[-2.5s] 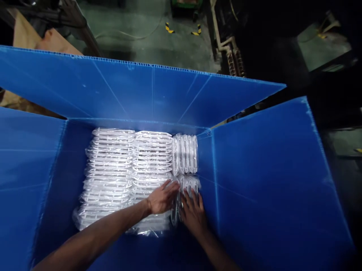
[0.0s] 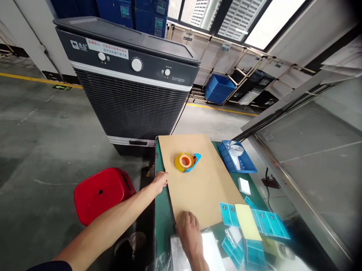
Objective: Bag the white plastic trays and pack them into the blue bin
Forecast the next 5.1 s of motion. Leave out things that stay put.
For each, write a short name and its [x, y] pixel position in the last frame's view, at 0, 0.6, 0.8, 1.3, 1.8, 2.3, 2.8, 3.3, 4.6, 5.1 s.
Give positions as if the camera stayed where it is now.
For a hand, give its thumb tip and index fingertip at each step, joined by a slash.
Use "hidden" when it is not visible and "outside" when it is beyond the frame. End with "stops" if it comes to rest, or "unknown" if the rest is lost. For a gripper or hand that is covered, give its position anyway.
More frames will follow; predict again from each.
brown cardboard sheet: [195, 181] [198, 182] [198, 180] [202, 182] [206, 185] [210, 202] [219, 215] [234, 199] hidden hidden
tape roll with blue dispenser: [187, 162] [187, 162] [187, 162] [187, 162] [187, 162] [186, 170] [178, 158] [158, 157] hidden hidden
left hand: [170, 172]/[169, 174] [169, 172]/[169, 173] [170, 171]/[170, 171] [178, 177]/[179, 178] [174, 177]/[175, 179] [182, 174]/[179, 166] [184, 175]/[183, 164] [166, 176]/[158, 162] unknown
right hand: [183, 225]/[185, 212] [189, 229]/[182, 222] [195, 229]/[187, 225] [204, 228]/[201, 232] [210, 232]/[204, 236] [215, 255]/[215, 262] outside [228, 239]/[226, 237] unknown

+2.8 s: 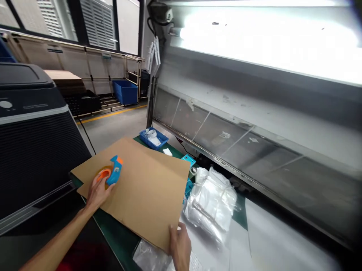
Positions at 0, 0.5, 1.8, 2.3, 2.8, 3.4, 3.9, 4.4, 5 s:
brown cardboard sheet: [146, 188] [133, 174] hidden hidden hidden hidden hidden hidden hidden
tape roll with blue dispenser: [108, 174] [78, 193] hidden hidden hidden hidden hidden [128, 192] [128, 192]
left hand: [114, 184]/[109, 176] [90, 203]/[73, 199] unknown
right hand: [173, 224]/[174, 225] [151, 199]/[153, 197] unknown

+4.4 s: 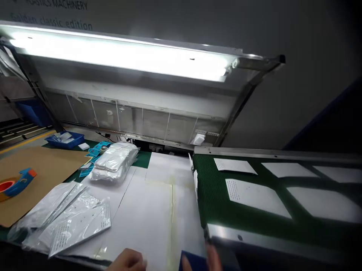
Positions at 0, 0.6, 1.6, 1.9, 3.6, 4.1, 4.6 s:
white perforated plastic tray: [191, 162] [177, 176] [166, 175] [157, 171] hidden hidden hidden
white perforated plastic tray: [196, 184] [196, 184] [170, 196] [168, 188] hidden hidden [129, 171]
left hand: [150, 240]/[152, 252] [170, 173]/[169, 171] [168, 172]/[168, 171] [156, 173]/[158, 174] [116, 160]/[116, 159] [114, 161]/[114, 160] [115, 158]/[114, 158]
right hand: [184, 228]/[207, 214] [173, 209]/[177, 208] [178, 195]/[178, 201] [174, 190]/[175, 194] unknown

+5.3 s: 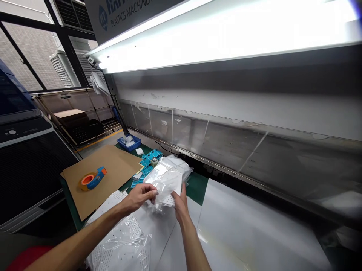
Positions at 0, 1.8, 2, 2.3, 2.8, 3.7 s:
clear plastic bag: [163, 181] [200, 265] outside outside outside outside
left hand: [158, 191]/[159, 196] [181, 254]/[188, 249] [179, 254]/[188, 254] [176, 270]/[182, 256] outside [142, 246]/[153, 254]

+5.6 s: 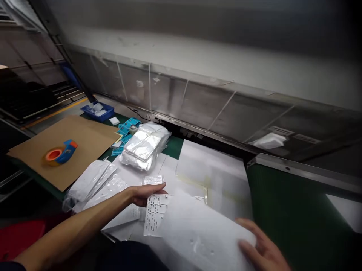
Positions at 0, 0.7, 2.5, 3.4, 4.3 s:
white perforated plastic tray: [206, 237] [167, 246] [164, 190] [150, 151] [182, 200]
clear plastic bag: hidden hidden [147, 139] [147, 140] [176, 209]
left hand: [166, 183]/[171, 202] [152, 237]/[165, 226] [143, 150]/[143, 148] [146, 137]/[146, 140] [174, 206]/[170, 210]
right hand: [231, 235]/[225, 223] [190, 225]/[199, 218] [171, 192]/[171, 188] [155, 149]/[156, 147] [181, 215]/[177, 214]

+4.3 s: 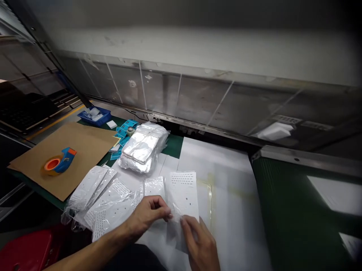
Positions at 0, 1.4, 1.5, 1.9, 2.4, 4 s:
white perforated plastic tray: [184, 203] [167, 246] [159, 245] [152, 252] [153, 252] [155, 207]
clear plastic bag: [177, 215] [174, 213] [168, 213] [167, 224] [161, 230] [156, 218]
left hand: [174, 212]/[170, 217] [162, 208]/[163, 195] [157, 208]/[161, 195] [153, 211]/[161, 202] [153, 216]/[158, 203] [144, 237]/[146, 221]

